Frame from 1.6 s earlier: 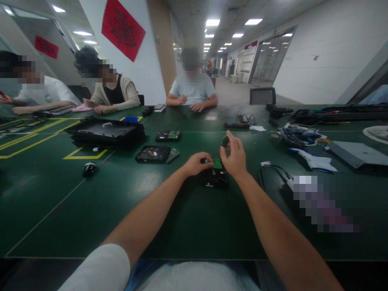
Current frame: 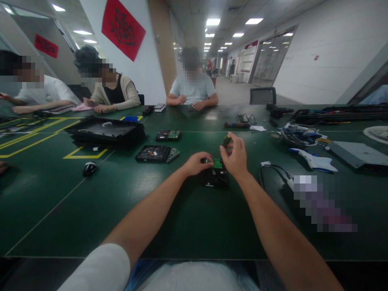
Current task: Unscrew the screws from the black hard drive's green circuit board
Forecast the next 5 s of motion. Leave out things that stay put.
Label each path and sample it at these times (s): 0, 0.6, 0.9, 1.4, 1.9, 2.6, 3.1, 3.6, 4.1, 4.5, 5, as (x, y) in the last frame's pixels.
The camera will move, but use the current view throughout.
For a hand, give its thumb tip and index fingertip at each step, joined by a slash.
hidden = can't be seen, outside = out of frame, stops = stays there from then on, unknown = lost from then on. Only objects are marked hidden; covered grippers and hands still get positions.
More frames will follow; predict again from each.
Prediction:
right hand: (224, 147)/(229, 132) (224, 148)/(227, 131) (224, 147)/(228, 131) (224, 148)/(228, 131) (223, 148)/(228, 131) (223, 147)/(228, 130) (222, 146)/(227, 131) (223, 143)/(225, 133) (224, 140)/(228, 137) (230, 137)/(227, 137) (231, 136)/(227, 136)

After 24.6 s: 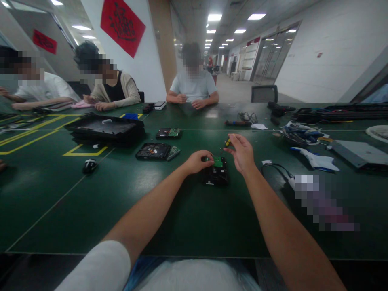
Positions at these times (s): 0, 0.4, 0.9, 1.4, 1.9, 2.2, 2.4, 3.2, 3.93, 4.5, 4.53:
yellow and black screwdriver: (227, 143) (227, 143) (227, 143) (229, 142) (229, 143) (228, 143) (229, 143) (227, 144) (228, 143) (234, 148) (234, 147)

